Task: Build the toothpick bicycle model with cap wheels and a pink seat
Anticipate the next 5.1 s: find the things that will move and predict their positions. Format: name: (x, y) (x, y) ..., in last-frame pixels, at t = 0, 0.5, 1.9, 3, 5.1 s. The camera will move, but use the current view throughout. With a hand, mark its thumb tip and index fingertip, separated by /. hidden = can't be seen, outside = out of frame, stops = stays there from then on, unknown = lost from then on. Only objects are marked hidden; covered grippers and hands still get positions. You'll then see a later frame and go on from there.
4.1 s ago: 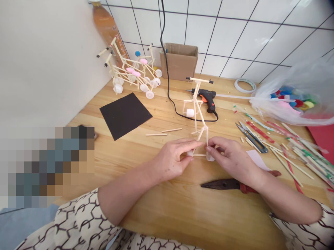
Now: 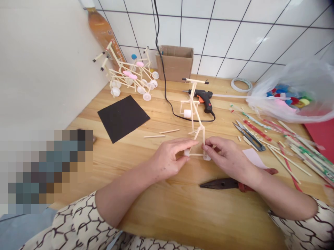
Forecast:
left hand: (186, 155)/(200, 143) (187, 156)/(201, 143) (182, 139)/(187, 139) (169, 134)/(176, 132) (166, 131)/(168, 133)
right hand: (205, 147)/(207, 155) (205, 147)/(207, 155) (217, 138)/(214, 146) (210, 142)/(216, 148) unknown

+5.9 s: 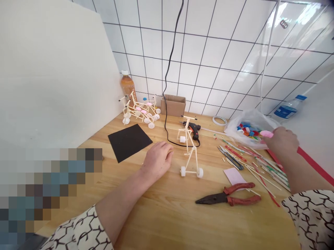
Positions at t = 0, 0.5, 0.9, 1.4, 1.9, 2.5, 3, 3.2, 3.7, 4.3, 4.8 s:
pink clay lump: (267, 134) (282, 122) (205, 170) (202, 178) (201, 180) (202, 177) (202, 178) (203, 181) (203, 182) (202, 185) (202, 179)
left hand: (171, 151)/(173, 152) (174, 152)/(177, 151) (202, 179)/(198, 166) (204, 179)/(200, 177) (200, 184)/(202, 175) (197, 179)/(200, 173) (196, 177)/(196, 177) (193, 177)/(198, 176) (195, 179)/(197, 178) (193, 180)/(197, 181) (194, 177)/(199, 173)
right hand: (260, 133)/(271, 132) (279, 128)/(277, 126) (207, 177)/(209, 167) (202, 184)/(201, 177) (210, 191)/(203, 184) (207, 182)/(204, 175) (202, 184)/(200, 174) (202, 188)/(199, 177) (201, 189)/(198, 179) (204, 192)/(197, 181) (205, 187)/(199, 175)

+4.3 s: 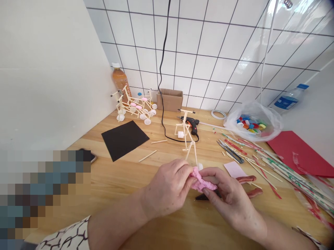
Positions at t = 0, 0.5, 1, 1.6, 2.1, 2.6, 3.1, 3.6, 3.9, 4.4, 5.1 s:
pink clay lump: (201, 181) (201, 176) (201, 181) (200, 188) (202, 179) (200, 182) (200, 187) (203, 182) (201, 180) (198, 184) (201, 188)
left hand: (193, 177)/(196, 177) (193, 173)/(198, 168) (195, 178)/(203, 177) (192, 178)/(195, 183) (192, 168)/(196, 170) (199, 179)/(202, 173) (195, 181)/(196, 181) (193, 177)/(196, 176) (197, 181)/(199, 180) (191, 183)/(192, 188) (192, 184)/(200, 185)
right hand: (204, 189)/(197, 177) (205, 183)/(198, 170) (199, 180)/(198, 174) (200, 185)/(198, 181) (204, 178)/(201, 169) (202, 182)/(196, 172) (205, 186)/(196, 178) (200, 188)/(195, 170) (198, 188)/(189, 173) (196, 189)/(188, 186) (197, 186)/(192, 184)

